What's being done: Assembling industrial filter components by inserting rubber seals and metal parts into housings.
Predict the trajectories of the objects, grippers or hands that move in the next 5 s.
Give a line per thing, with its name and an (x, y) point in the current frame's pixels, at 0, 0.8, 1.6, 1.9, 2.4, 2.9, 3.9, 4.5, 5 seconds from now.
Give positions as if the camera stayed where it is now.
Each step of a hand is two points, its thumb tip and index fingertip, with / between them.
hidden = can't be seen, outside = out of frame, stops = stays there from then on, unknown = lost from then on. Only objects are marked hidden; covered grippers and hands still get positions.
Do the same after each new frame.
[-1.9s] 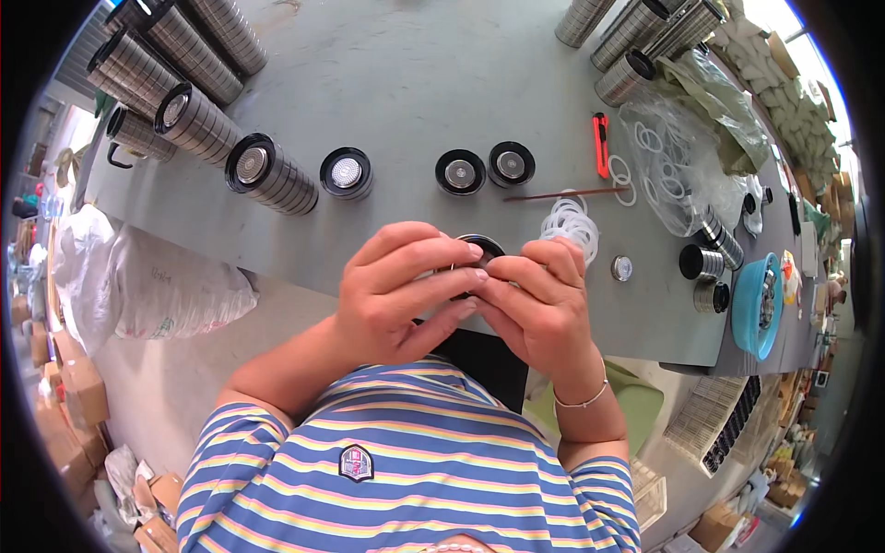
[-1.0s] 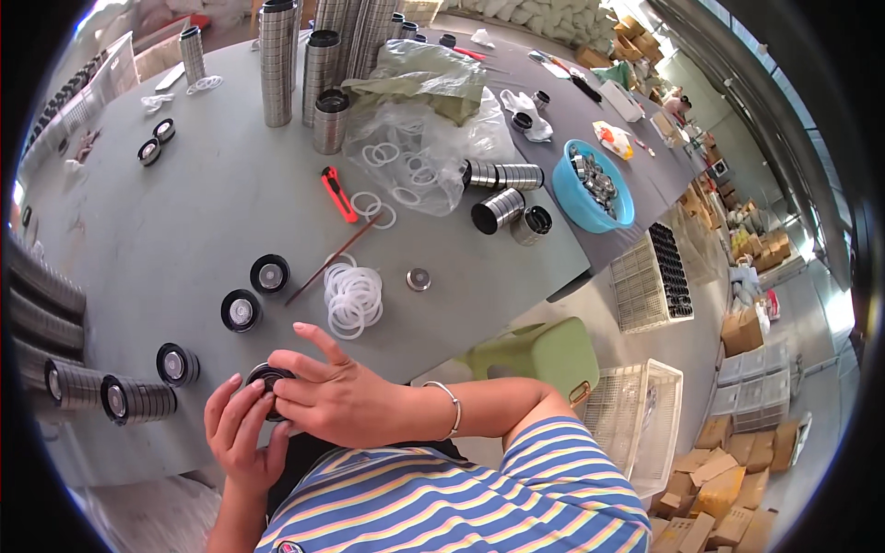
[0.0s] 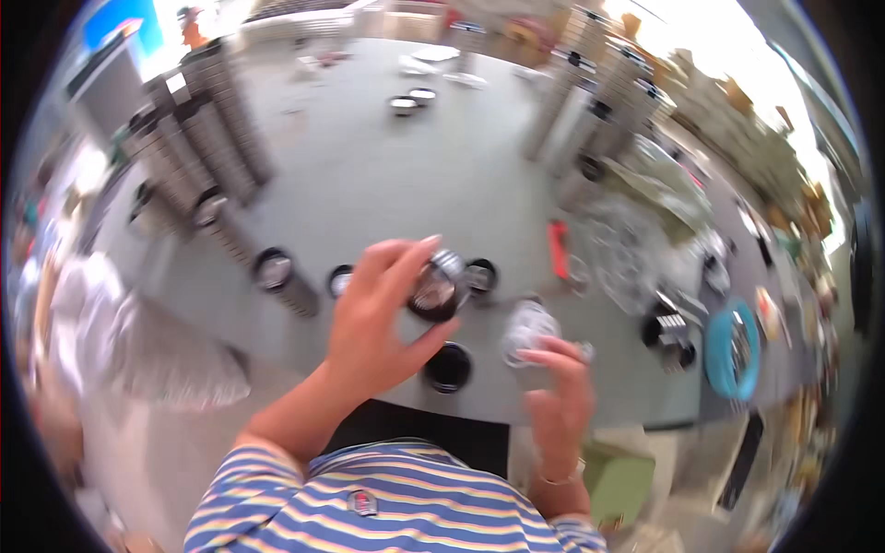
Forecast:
black and steel filter lid: (436, 288) (402, 270) (400, 261) stops
black and steel filter lid: (447, 366) (447, 366) (444, 362) (434, 362) (440, 359) (440, 359) (484, 341) (431, 297) (431, 297)
stack of black and steel lids: (448, 372) (448, 372) (450, 369) (437, 367) (433, 369) (436, 367) (422, 371) stops
small metal strainer: (584, 353) (570, 335) (562, 358) (553, 367) (440, 361) (438, 361) (482, 340) (431, 297) (431, 297)
left hand: (449, 324)/(436, 248) (404, 299)/(384, 236) (440, 397)/(449, 338) (439, 386)/(442, 332) (457, 390)/(453, 331) (458, 394)/(452, 331) (434, 403)/(423, 341) (425, 399)/(412, 337) (428, 396)/(414, 335)
right hand: (523, 384)/(537, 352) (559, 341)/(573, 324) (556, 372)/(564, 354) (550, 383)/(554, 371) (448, 380)/(448, 368) (429, 397)/(440, 369) (463, 363)/(489, 352) (712, 376)/(731, 372) (675, 363)/(696, 356)

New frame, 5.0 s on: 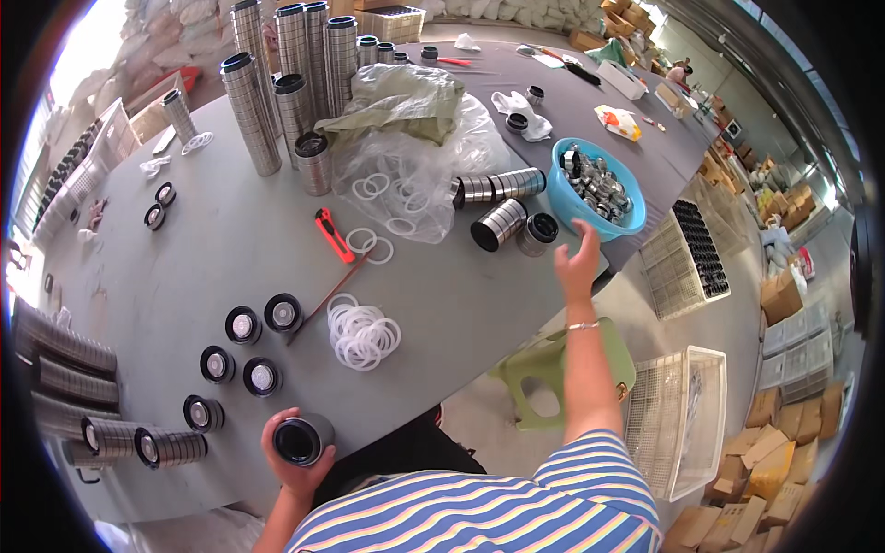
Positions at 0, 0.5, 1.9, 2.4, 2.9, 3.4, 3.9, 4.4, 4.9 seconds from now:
stack of black and steel lids: (301, 438) (316, 436) (328, 430) (309, 440) (309, 437) (309, 440) (327, 427) (314, 428) (317, 426)
short stack of black and steel lids: (538, 234) (534, 288) (324, 397) (324, 397) (324, 397) (324, 397) (324, 397) (310, 409) (296, 414)
left hand: (334, 450)/(277, 415) (351, 446)/(297, 410) (357, 440)/(309, 405) (349, 452)/(297, 417) (348, 451)/(291, 414) (347, 449)/(291, 414) (355, 442)/(298, 405) (338, 437)/(279, 409) (341, 439)/(287, 407)
right hand: (555, 242)/(571, 221) (512, 304)/(547, 267) (580, 199)/(579, 190) (571, 190)/(573, 184) (600, 181)/(609, 174) (383, 378)/(379, 372) (371, 369)/(364, 364) (349, 409)/(344, 398) (347, 413)/(347, 400)

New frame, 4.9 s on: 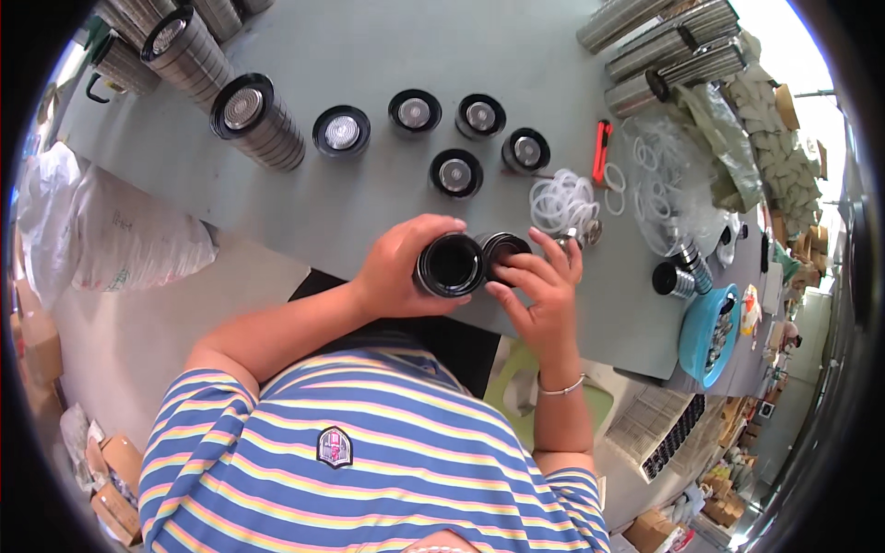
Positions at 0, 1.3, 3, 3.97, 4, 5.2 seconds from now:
stack of black and steel lids: (449, 264) (478, 278) (427, 217) (421, 212) (422, 212) (436, 214)
short stack of black and steel lids: (503, 257) (534, 296) hidden hidden hidden hidden
black and steel filter lid: hidden hidden (489, 256) (593, 289) stops
left hand: (460, 297)/(460, 225) (395, 293)/(307, 143) (437, 250)/(418, 176) (429, 242)/(413, 172) (430, 244)/(415, 172) (444, 254)/(429, 175)
right hand: (495, 285)/(504, 273) (564, 287)/(577, 274) (475, 286)/(492, 261) (617, 284)/(609, 282) (617, 284)/(614, 282) (448, 296)/(448, 281)

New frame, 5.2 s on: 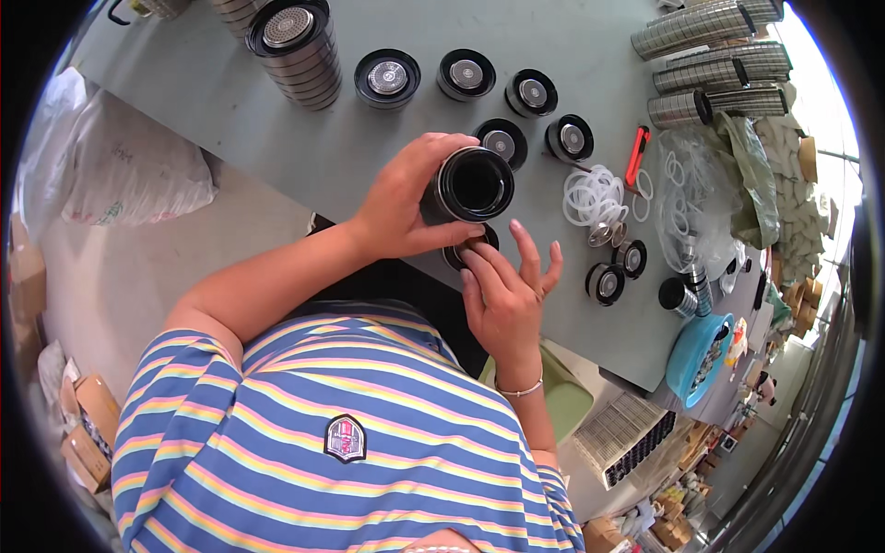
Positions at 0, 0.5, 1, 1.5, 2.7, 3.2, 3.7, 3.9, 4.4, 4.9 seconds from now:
stack of black and steel lids: (472, 185) (467, 184) (464, 181) (465, 184) (456, 187) (463, 189) (455, 189) (447, 192) (416, 165) (416, 167)
black and steel filter lid: (631, 259) (631, 259) (631, 259) (631, 259) (631, 259) (631, 259) (631, 259) (631, 259) (631, 259) (619, 231)
black and steel filter lid: (604, 283) (604, 283) (604, 283) (604, 283) (604, 283) (604, 283) (604, 283) (604, 283) (604, 283) (593, 264)
black and steel filter lid: (470, 246) (486, 245) (559, 241) stops
black and steel filter lid: hidden hidden hidden hidden hidden hidden (466, 184) (459, 188) (479, 157) (479, 157)
small metal strainer: (599, 235) (599, 235) (601, 235) (526, 201) (529, 168) stops
small metal strainer: (618, 234) (618, 234) (618, 234) (618, 234) (618, 234) (577, 217) (463, 188) (458, 189) (479, 157) (479, 157)
left hand: (474, 229)/(476, 143) (470, 224)/(470, 141) (468, 225)/(471, 141) (470, 227)/(471, 145) (469, 222)/(472, 147) (473, 225)/(477, 149) (469, 217)/(473, 145) (466, 220)/(467, 144) (442, 196)/(418, 113) (508, 294)/(546, 276)
right hand: (467, 273)/(470, 257) (494, 259)/(489, 252) (592, 244)/(597, 244) (513, 236)/(522, 220) (550, 215)/(554, 219) (568, 242)/(576, 235) (439, 227)/(459, 193) (444, 212)/(458, 196) (525, 159)/(532, 169) (605, 244)/(628, 229)

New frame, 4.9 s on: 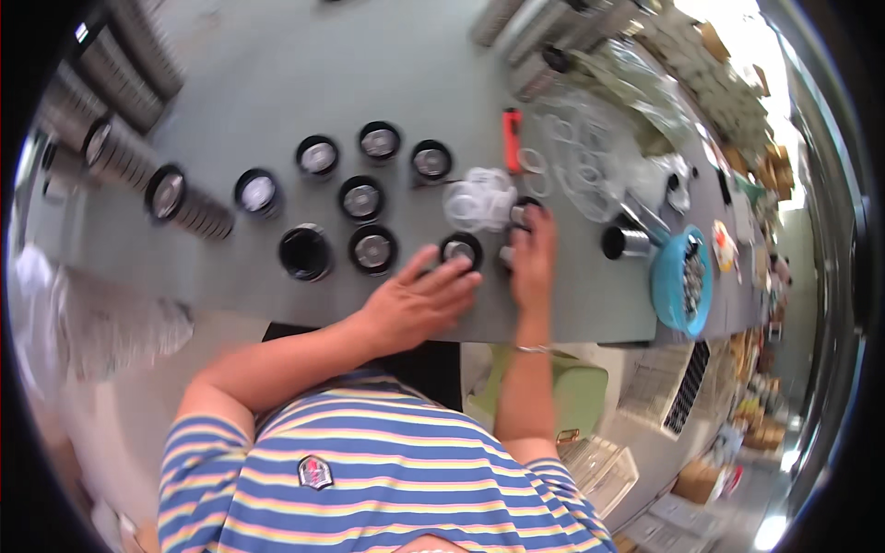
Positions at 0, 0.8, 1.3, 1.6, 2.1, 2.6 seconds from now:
black and steel filter lid: (526, 214) (511, 195) stops
black and steel filter lid: (510, 257) (475, 216) stops
left hand: (443, 320)/(466, 290) (454, 341)/(470, 317) (457, 340)/(470, 316) (457, 339)/(469, 315) (463, 335)/(472, 312) (463, 333)/(474, 311)
right hand: (517, 234)/(534, 208) (691, 278)/(697, 280) (663, 272)/(664, 271) (671, 270)/(683, 261) (669, 272)/(670, 267) (671, 274)/(672, 270)

